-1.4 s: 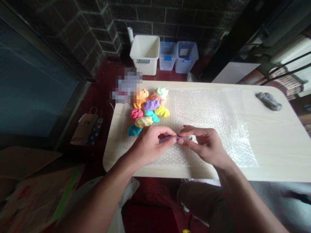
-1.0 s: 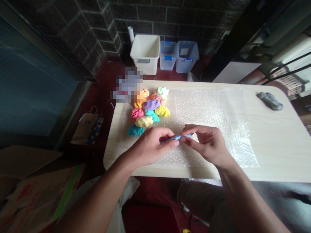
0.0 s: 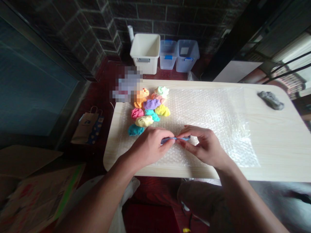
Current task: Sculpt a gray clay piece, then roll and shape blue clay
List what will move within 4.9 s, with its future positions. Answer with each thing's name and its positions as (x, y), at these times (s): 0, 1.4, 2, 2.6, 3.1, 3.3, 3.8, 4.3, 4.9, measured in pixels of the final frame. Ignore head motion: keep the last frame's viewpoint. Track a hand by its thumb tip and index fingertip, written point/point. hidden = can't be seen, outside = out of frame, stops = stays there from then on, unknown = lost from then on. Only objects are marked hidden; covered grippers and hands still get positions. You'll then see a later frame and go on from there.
light blue clay strip: (175, 138) (176, 135) (177, 135) (178, 133) (180, 133) (180, 135) stops
left hand: (173, 140)/(175, 145) (173, 136)/(177, 136) (175, 136)/(177, 136) (177, 132)/(178, 134) (181, 134)/(182, 133) (180, 135)/(181, 135) (181, 136)/(182, 134) (181, 136)/(181, 136) (179, 136)/(180, 139)
right hand: (178, 141)/(176, 140) (177, 138)/(173, 136) (178, 141)/(176, 136) (181, 139)/(180, 135) (182, 140)/(183, 132) (182, 140)/(181, 136) (183, 140)/(183, 137) (182, 141)/(180, 138) (180, 141)/(178, 136)

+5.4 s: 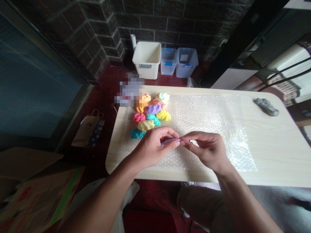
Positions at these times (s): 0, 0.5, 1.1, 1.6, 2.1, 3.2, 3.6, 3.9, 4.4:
left hand: (181, 143)/(180, 138) (178, 143)/(179, 142) (175, 147)/(176, 143) (173, 145)/(173, 148) (174, 143)/(178, 143) (178, 141)/(180, 140) (178, 141)/(180, 140) (181, 143)/(180, 138) (179, 143)/(177, 145)
right hand: (181, 144)/(181, 140) (182, 144)/(180, 142) (181, 144)/(178, 144) (178, 145)/(174, 144) (179, 144)/(175, 142) (180, 145)/(179, 139) stops

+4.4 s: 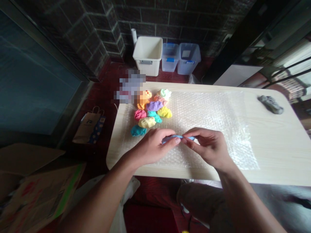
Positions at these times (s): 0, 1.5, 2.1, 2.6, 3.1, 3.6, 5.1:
left hand: (180, 141)/(179, 143) (183, 142)/(181, 138) (182, 138)/(180, 137) (182, 137)/(178, 135) (182, 141)/(180, 136) (177, 141)/(177, 139) (179, 138)/(177, 143)
right hand: (183, 142)/(183, 137) (184, 141)/(183, 138) (183, 142)/(182, 134) (183, 141)/(182, 136) (183, 141)/(182, 137) (180, 141)/(176, 135) (180, 144)/(178, 138)

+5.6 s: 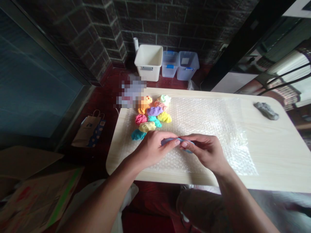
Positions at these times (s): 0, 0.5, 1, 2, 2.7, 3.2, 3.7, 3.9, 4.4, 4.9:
light blue clay strip: (179, 139) (178, 135) (176, 136) (181, 155) (177, 137) (169, 145) (172, 149) (171, 151) (174, 152) (166, 151)
left hand: (179, 141)/(181, 144) (179, 137)/(180, 133) (181, 138)/(184, 137) (188, 154)/(187, 157) (181, 140)/(182, 134) (170, 147)/(173, 147) (175, 152)/(177, 150) (176, 155)/(177, 152) (178, 155)/(176, 151) (176, 152)/(174, 150)
right hand: (182, 145)/(179, 140) (185, 140)/(184, 136) (182, 142)/(181, 135) (189, 154)/(185, 154) (184, 141)/(183, 137) (175, 154)/(175, 148) (178, 157)/(176, 154) (178, 159)/(176, 156) (177, 163)/(176, 156) (174, 161)/(174, 153)

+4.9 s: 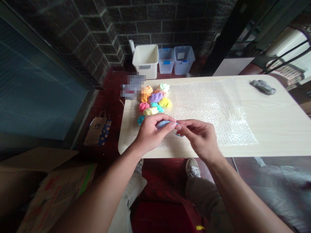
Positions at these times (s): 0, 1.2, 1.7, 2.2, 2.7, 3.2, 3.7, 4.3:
light blue clay strip: (169, 123) (176, 120) (170, 121) (174, 122) (178, 124) (175, 122) (180, 123) (179, 124)
left hand: (177, 123)/(176, 123) (175, 117)/(173, 120) (178, 122)/(176, 121) (179, 119)/(177, 124) (184, 124)/(183, 127) (183, 123)/(183, 124) (182, 129)/(179, 131) (178, 127)/(173, 121)
right hand: (176, 128)/(176, 124) (181, 120)/(177, 117) (176, 123)/(176, 123) (178, 124)/(177, 122) (183, 126)/(181, 125) (183, 126)/(181, 122) (187, 122)/(186, 120) (182, 127)/(180, 124)

